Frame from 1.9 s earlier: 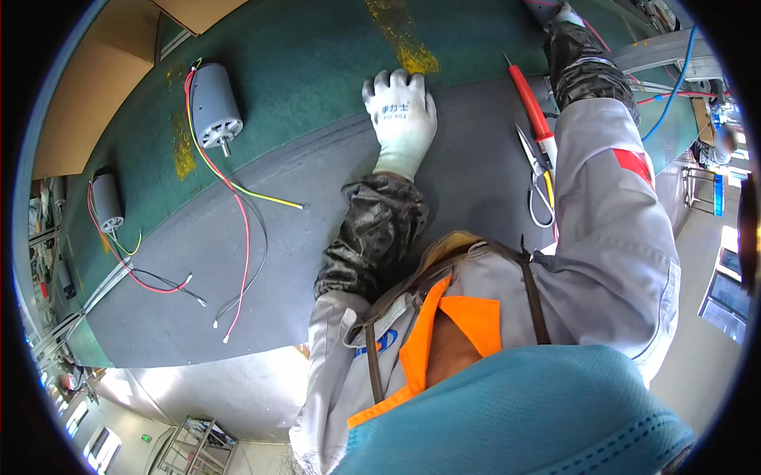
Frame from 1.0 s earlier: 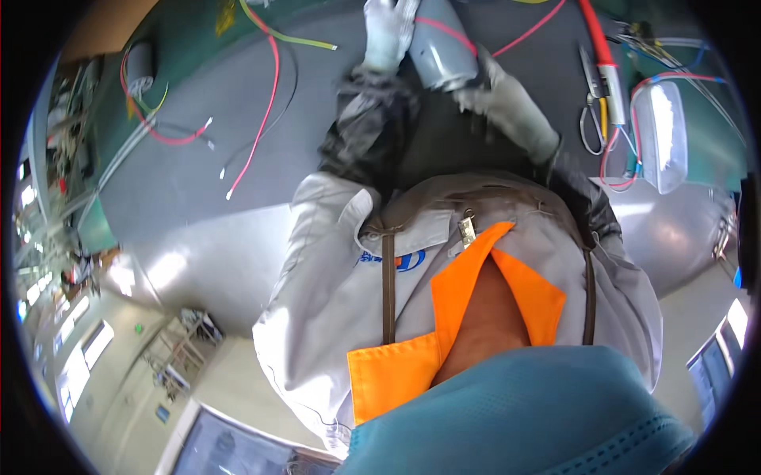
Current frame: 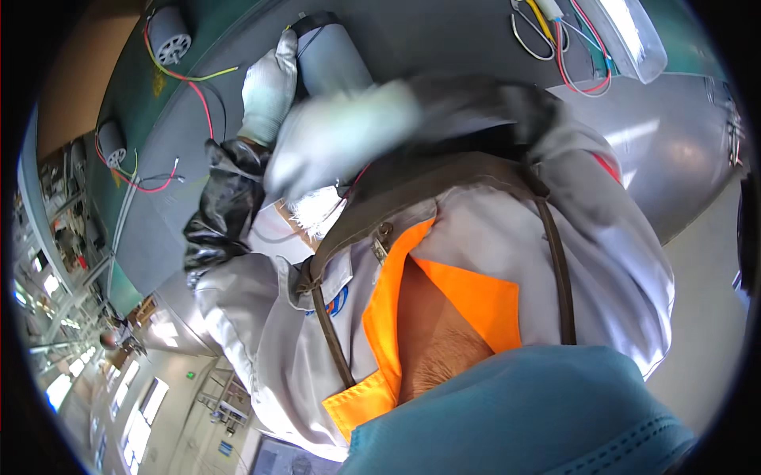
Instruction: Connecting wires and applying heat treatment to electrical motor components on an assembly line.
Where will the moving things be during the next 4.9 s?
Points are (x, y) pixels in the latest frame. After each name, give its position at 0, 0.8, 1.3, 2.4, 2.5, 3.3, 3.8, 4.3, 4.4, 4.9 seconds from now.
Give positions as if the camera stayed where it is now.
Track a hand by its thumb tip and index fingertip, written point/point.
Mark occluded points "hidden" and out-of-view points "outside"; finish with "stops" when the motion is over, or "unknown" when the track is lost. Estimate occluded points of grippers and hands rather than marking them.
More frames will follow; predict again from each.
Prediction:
gray motor with wires: (332, 57) (359, 93) (385, 100) (394, 116) (397, 115) (404, 115) (409, 116) (414, 113) (417, 110) (403, 115)
white zip tie: hidden hidden (630, 82) (387, 68) (396, 65) (420, 62) (423, 65) (423, 51) hidden hidden
left hand: (288, 40)/(281, 55) (325, 47)/(320, 54) (344, 81)/(343, 73) (366, 73)/(369, 73) (371, 71)/(373, 69) (391, 59)/(391, 52) (397, 53)/(399, 47) (398, 67)/(391, 54) (396, 67)/(390, 55) (386, 83)/(386, 70)
right hand: (311, 185)/(296, 176) (611, 56)/(608, 42) (636, 97)/(632, 90) (392, 56)/(380, 45) (393, 45)/(384, 30) (415, 44)/(404, 19) (410, 45)/(395, 29) (446, 30)/(448, 34) (438, 10)/(441, 14) (417, 43)/(412, 54)

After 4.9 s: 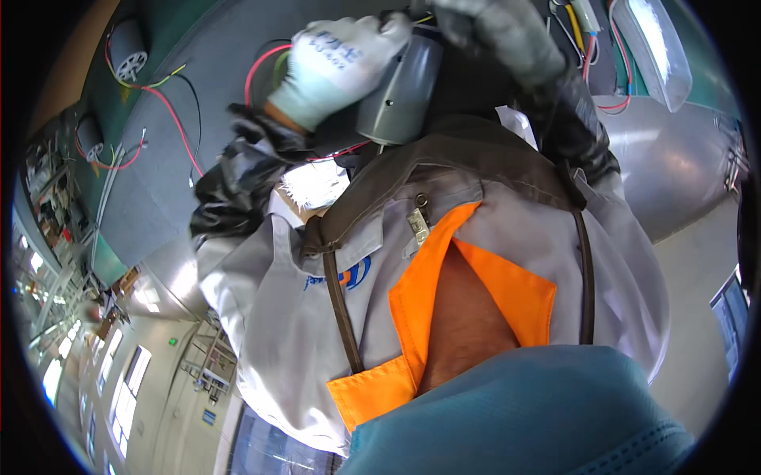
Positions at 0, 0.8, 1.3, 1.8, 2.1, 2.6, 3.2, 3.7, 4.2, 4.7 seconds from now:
gray motor with wires: (401, 85) (401, 90) (409, 90) (381, 104) (384, 90) hidden hidden hidden hidden hidden
yellow-handled scissors: (568, 26) (560, 27) (523, 40) (536, 29) (548, 39) stops
blue test lead with clip: hidden hidden hidden hidden hidden hidden outside (594, 94) (604, 91) (610, 107)
left hand: (384, 42)/(387, 26) (435, 9)/outside outside (232, 144)/(289, 131) (377, 119)/(364, 50) outside (321, 111)/(339, 108) outside outside outside
right hand: outside/(427, 7) (558, 67)/(567, 31) (536, 72)/(524, 31) (532, 51)/(531, 12) (463, 67)/(464, 69) outside (449, 49)/(435, 34) (462, 17)/outside (474, 16)/outside (480, 26)/outside

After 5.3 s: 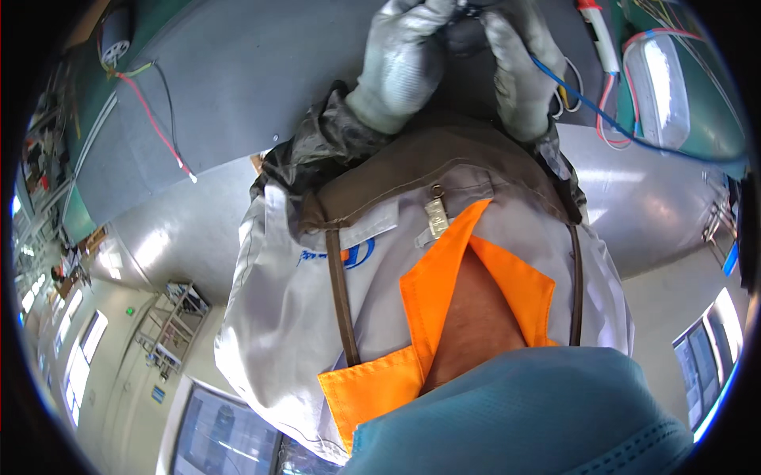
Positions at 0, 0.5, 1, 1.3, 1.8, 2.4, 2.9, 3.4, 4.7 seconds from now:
gray motor with wires: hidden hidden hidden hidden hidden hidden hidden outside (362, 44)
red and white probe tool: (597, 30) outside outside outside outside (600, 10) stops
blue test lead with clip: (618, 128) (608, 92) (666, 100) (682, 74) hidden hidden hidden hidden hidden
left hand: outside outside outside outside (242, 46)/(216, 44) outside outside outside outside/(325, 1)
right hand: (492, 17)/outside (571, 11)/outside outside (584, 5)/outside (577, 25)/(582, 24) unknown

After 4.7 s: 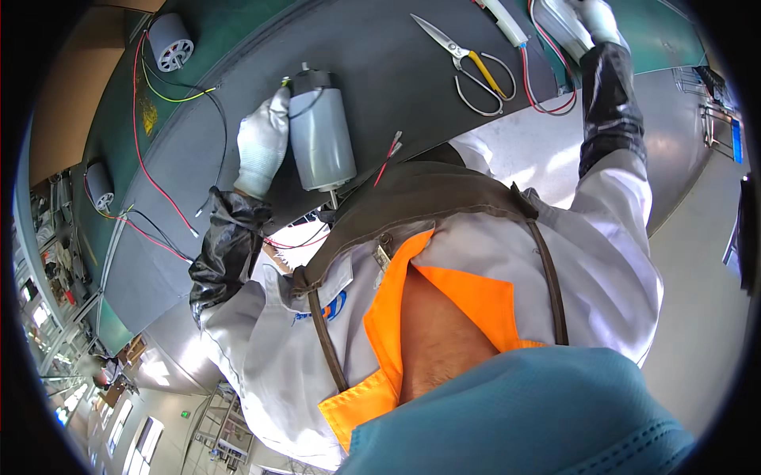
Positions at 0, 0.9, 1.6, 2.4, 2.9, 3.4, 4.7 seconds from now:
gray motor with wires: (320, 133) (349, 143) (353, 152) (338, 165) (350, 155) (367, 154) (371, 157)
white zip tie: hidden (478, 56) (457, 81) (404, 66) stops
left hand: (286, 89)/(282, 103) (327, 99)/(310, 116) (331, 99)/(312, 123) (304, 137)/(313, 144) (328, 108)/(328, 100) (363, 94)/(363, 82) (372, 140)/(377, 117)
right hand: outside/(569, 1) (481, 10)/(473, 2) (445, 27)/(436, 19) (367, 127)/(350, 124) (348, 82)/(338, 69) (371, 86)/(356, 74) (368, 67)/(360, 75)

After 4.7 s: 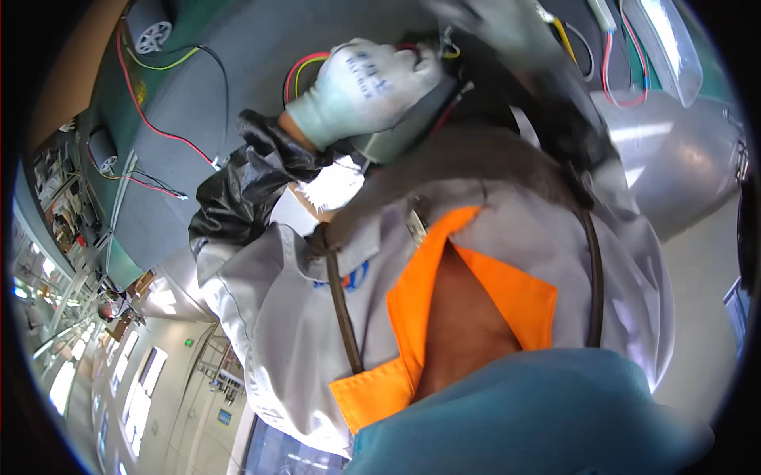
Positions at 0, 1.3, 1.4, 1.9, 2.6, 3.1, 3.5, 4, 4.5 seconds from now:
gray motor with wires: (410, 119) (418, 89) (416, 88) (423, 75) hidden hidden hidden hidden hidden
yellow-handled scissors: (566, 40) (486, 43) (488, 39) (575, 18) stops
red and white probe tool: (602, 14) (602, 14) (602, 14) (602, 14) (602, 14) (602, 14) (602, 14) (602, 14) outside
blue test lead with clip: hidden hidden hidden hidden hidden (595, 89) (617, 106) (536, 50) (638, 83)
left hand: (413, 87)/(425, 59) outside outside (407, 107)/(386, 49) (287, 117)/(304, 104) (321, 74)/(342, 49) (378, 1)/outside outside (349, 3)/outside
right hand: outside (502, 78)/(497, 19) (519, 76)/(512, 24) (457, 56)/(456, 65) unknown

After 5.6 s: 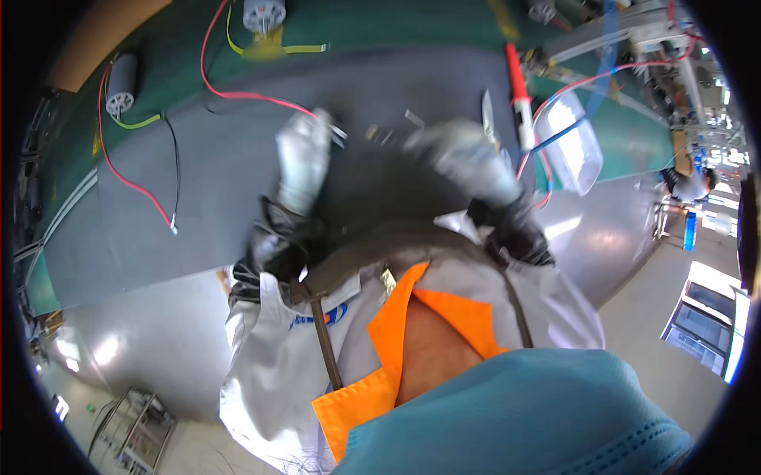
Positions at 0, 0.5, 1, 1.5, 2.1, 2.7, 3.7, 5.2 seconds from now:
gray motor with wires: (541, 9) outside outside (496, 24) (321, 187) (315, 186) (317, 227) (357, 206)
blue test lead with clip: (583, 116) (554, 15) (554, 15) (554, 15) hidden hidden hidden hidden
white zip tie: (415, 119) (415, 119) (415, 119) (415, 119) (415, 119) hidden (328, 176) (386, 143)
left hand: (323, 121)/(324, 130) (394, 181)/(409, 155) (448, 143)/(462, 123) (372, 58)/(360, 14) (285, 168)/(278, 149) (275, 129)/(268, 168) (302, 159)/(299, 193) (356, 148)/(353, 130)
right hand: (434, 168)/(423, 147) outside (528, 7)/(549, 2) (441, 59)/(436, 64) (355, 106)/(359, 96) (416, 115)/(407, 107) (353, 162)/(344, 151) (397, 129)/(392, 125)

